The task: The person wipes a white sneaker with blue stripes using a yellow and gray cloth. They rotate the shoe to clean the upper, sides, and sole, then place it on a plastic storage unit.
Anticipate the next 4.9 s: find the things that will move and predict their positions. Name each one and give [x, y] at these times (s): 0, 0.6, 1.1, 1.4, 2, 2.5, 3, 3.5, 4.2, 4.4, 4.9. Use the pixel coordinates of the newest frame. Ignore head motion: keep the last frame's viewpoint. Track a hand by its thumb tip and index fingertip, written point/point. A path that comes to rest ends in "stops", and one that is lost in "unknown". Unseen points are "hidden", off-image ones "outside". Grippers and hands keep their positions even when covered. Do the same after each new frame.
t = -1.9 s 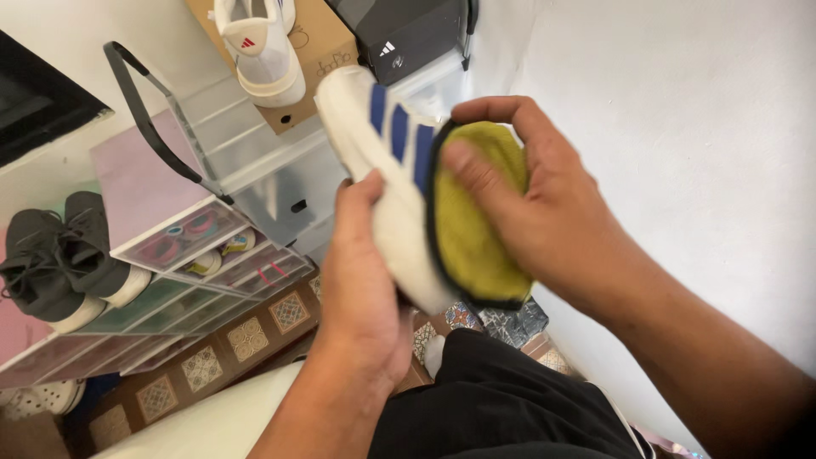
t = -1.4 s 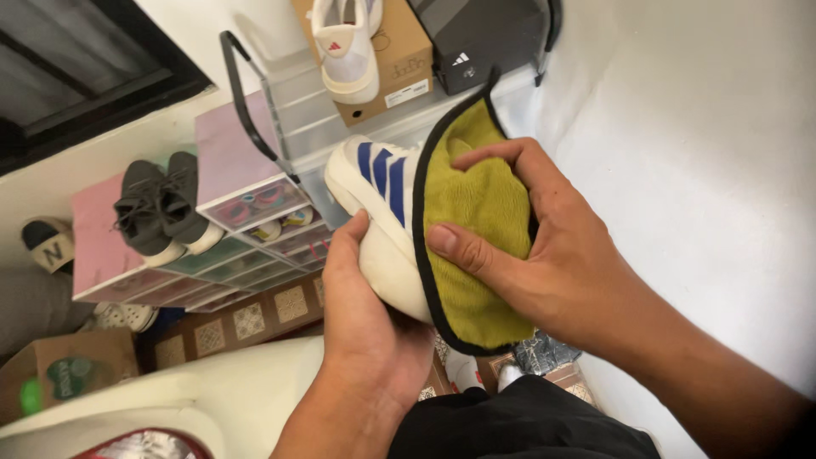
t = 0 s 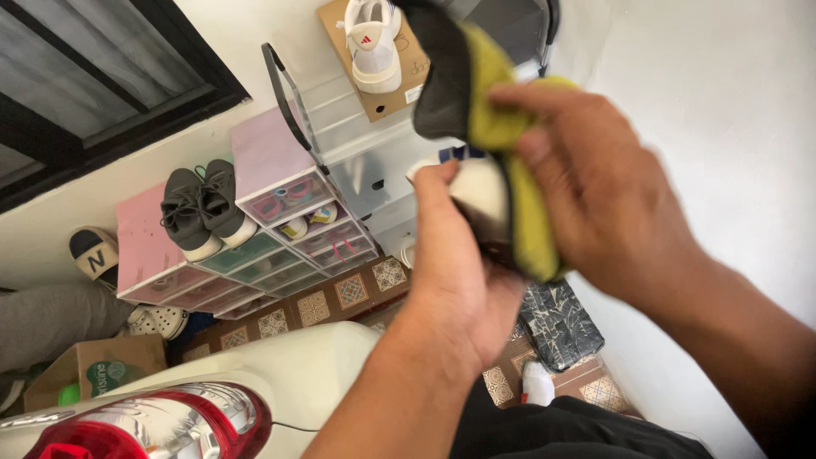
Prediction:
white sneaker with blue stripes: [474, 198] [464, 218] [445, 190] [508, 191] [428, 264] [429, 252] [477, 244] [537, 280] [473, 234] [453, 224] [447, 197]
yellow and gray cloth: [497, 121] [496, 160] [519, 147] [580, 152] [469, 177] [509, 294] [532, 369] [580, 395] [491, 302] [462, 263] [453, 231]
translucent plastic storage door: [395, 172] [395, 172] [395, 172] [395, 172] [395, 172] [395, 172] [395, 172] [430, 200] [471, 156] [452, 151] [443, 131]
left hand: [440, 163]/[512, 156] [413, 212]/[480, 182] [406, 210]/[469, 180] [447, 203]/[526, 184] [386, 260]/[446, 242] [387, 274]/[429, 246] [440, 272]/[449, 238] [405, 215]/[398, 234] [417, 167]/[418, 173] [409, 177]/[409, 184] [408, 163]/[410, 172]
right hand: [524, 137]/[505, 95] [527, 115]/[511, 85] [529, 193]/[527, 110] [555, 148]/[552, 83] [491, 245]/[467, 192] [523, 239]/[492, 251] [537, 289]/[519, 324] [587, 340]/[584, 369] [501, 256]/[509, 260] [470, 221]/[482, 225] [442, 204]/[455, 208]

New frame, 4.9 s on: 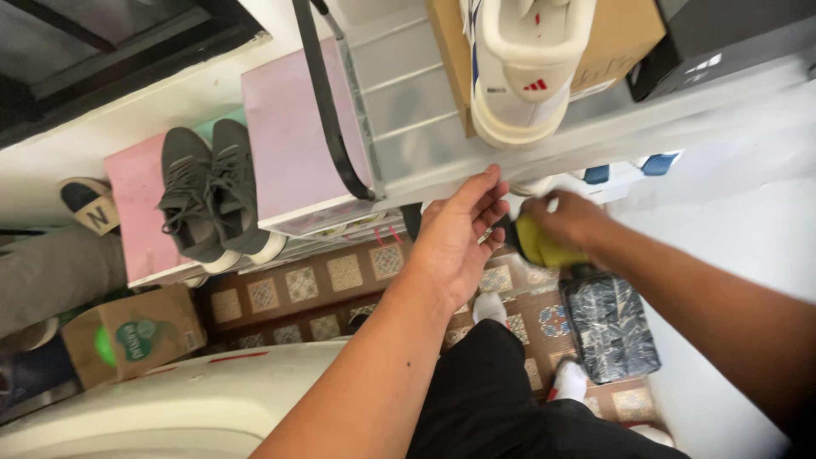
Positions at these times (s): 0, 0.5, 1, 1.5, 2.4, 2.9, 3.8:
white sneaker with blue stripes: [525, 64] [569, 136] [648, 139] [564, 347] outside outside outside
yellow and gray cloth: [538, 240] [575, 261] [735, 321] outside outside outside [545, 414]
translucent plastic storage door: [574, 147] [631, 279] [526, 229] [614, 254] stops
left hand: [491, 169]/[493, 178] [489, 250]/[516, 254] [475, 269]/[478, 279] [465, 296]/[571, 285] [484, 451]/[591, 433] outside/[573, 423] [519, 426]/[585, 404]
right hand: [528, 204]/[544, 205] [584, 111]/[594, 92] [684, 274]/[715, 221] outside/[662, 424] outside outside [756, 355]/[667, 318]

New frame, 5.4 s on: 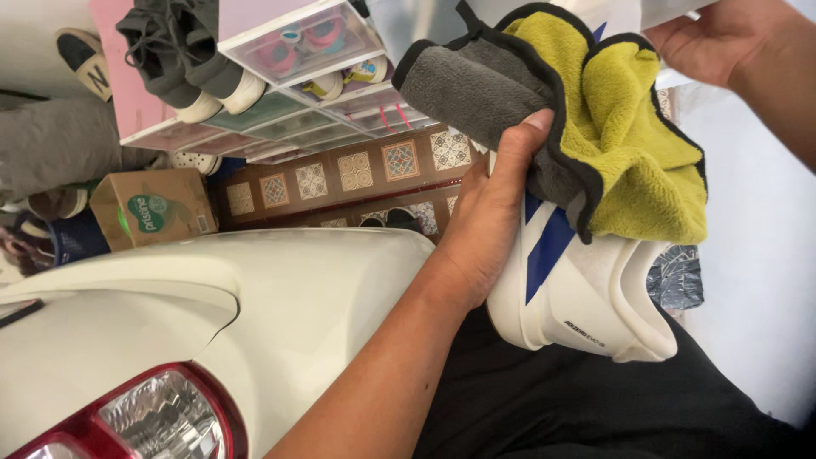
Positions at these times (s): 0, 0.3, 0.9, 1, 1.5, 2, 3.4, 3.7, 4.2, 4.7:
white sneaker with blue stripes: [574, 268] [574, 269] [578, 278] [581, 281] [590, 274] [561, 271] [643, 360] [651, 296] [602, 120] [513, 176]
yellow and gray cloth: [567, 121] [561, 126] [564, 135] [563, 138] [582, 122] [526, 138] [594, 153] [633, 96] outside [545, 50]
translucent plastic storage door: hidden [605, 11] [629, 18] [639, 17] [654, 20] outside stops
left hand: [535, 115]/[566, 137] [524, 118]/[551, 141] [533, 132]/[563, 153] [524, 132]/[566, 147] [546, 116]/[581, 137] [507, 147]/[509, 143] [602, 143]/[636, 173] [632, 77]/[543, 143] outside [559, 16]/[523, 57]

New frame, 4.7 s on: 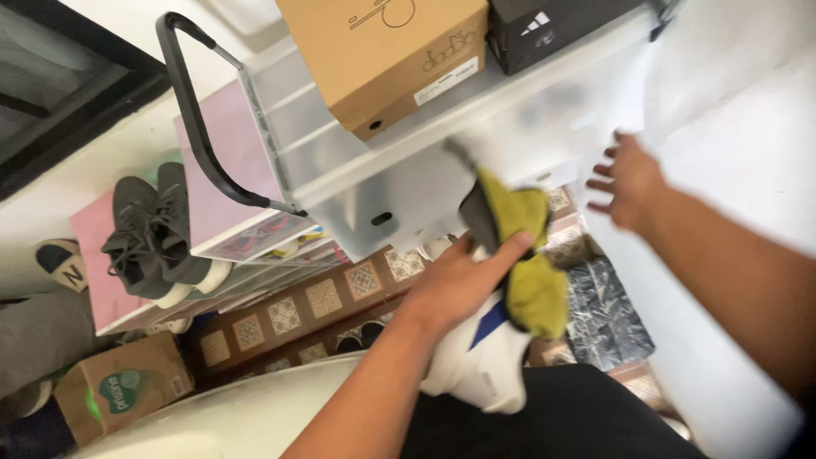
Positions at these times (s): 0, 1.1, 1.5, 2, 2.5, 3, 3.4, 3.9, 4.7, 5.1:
white sneaker with blue stripes: [485, 344] outside outside outside outside outside outside hidden hidden hidden
yellow and gray cloth: [516, 242] [814, 220] outside hidden hidden hidden hidden hidden hidden hidden
left hand: [531, 236]/[495, 230] [742, 375]/[753, 333] outside outside outside unknown
right hand: [616, 131]/[601, 148] outside outside unknown

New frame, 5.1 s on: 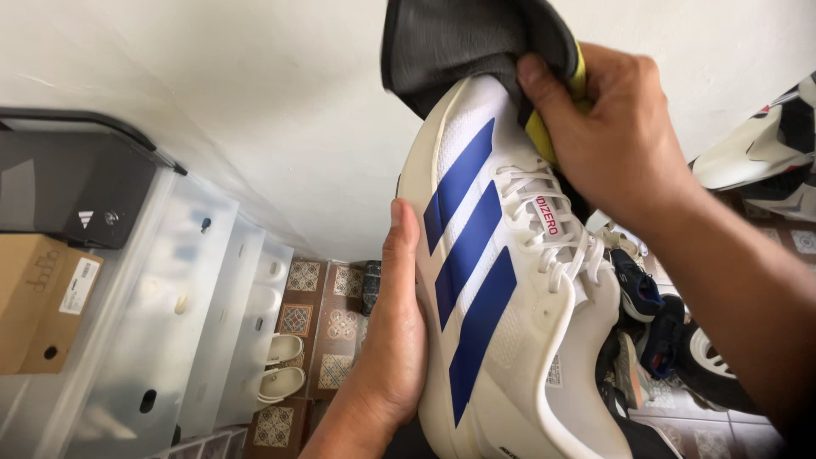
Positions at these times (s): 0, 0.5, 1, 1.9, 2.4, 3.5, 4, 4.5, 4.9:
white sneaker with blue stripes: [510, 280] [518, 281] [507, 320] [497, 321] [480, 242] [458, 275] [490, 263] [467, 284] [373, 265]
yellow and gray cloth: [491, 57] [516, 72] [475, 145] [428, 169] [588, 180] [537, 186] [590, 148] [493, 158] [468, 252]
left hand: [396, 216]/[476, 211] [402, 204]/[485, 202] [399, 191]/[494, 187] [384, 207]/[453, 186] [377, 202]/[476, 208] [378, 201]/[471, 212] [427, 159]/[508, 191] [390, 193]/[472, 193] [284, 225]/[360, 206]
right hand: [536, 85]/[538, 122] [527, 140]/[525, 134] [515, 226]/[497, 197] [525, 216]/[456, 187] [558, 260]/[527, 213] [533, 253]/[497, 272] [591, 165]/[530, 183] [505, 221]/[489, 201] [497, 306]/[463, 279]

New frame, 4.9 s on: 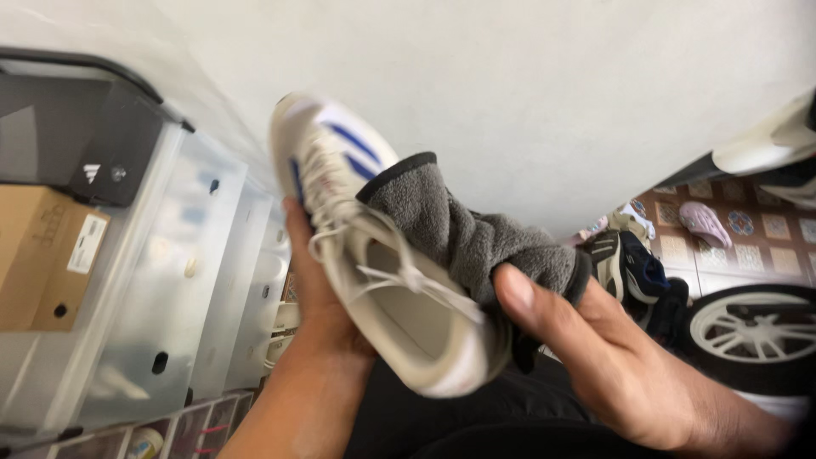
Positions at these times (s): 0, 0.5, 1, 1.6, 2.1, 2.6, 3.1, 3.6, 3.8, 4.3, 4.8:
white sneaker with blue stripes: [376, 249] [455, 176] [437, 188] [462, 224] [311, 210] [262, 266] [429, 269] [484, 297] [524, 280] [523, 280] [510, 278]
yellow and gray cloth: [472, 242] [619, 232] [564, 194] [511, 175] [693, 298] [700, 358] [507, 225] [498, 163] [575, 96] [552, 93] [562, 113]
left hand: [288, 203]/[366, 188] [406, 150]/[447, 158] [488, 182]/[469, 200] [467, 184]/[442, 192] [300, 192]/[276, 228] [282, 298]/[222, 291] [405, 228]/[409, 264] [442, 206]/[494, 213] [482, 227]/[483, 230] [481, 224]/[497, 235] [479, 234]/[488, 251]
right hand: [497, 299]/[466, 269] [579, 197]/[594, 160] [533, 223]/[526, 252] [502, 225]/[504, 235] [738, 263]/[706, 298] [736, 317]/[731, 347] [538, 321]/[539, 251] [514, 259]/[481, 186] [568, 149]/[546, 152] [557, 161]/[530, 212] [563, 181]/[543, 208]

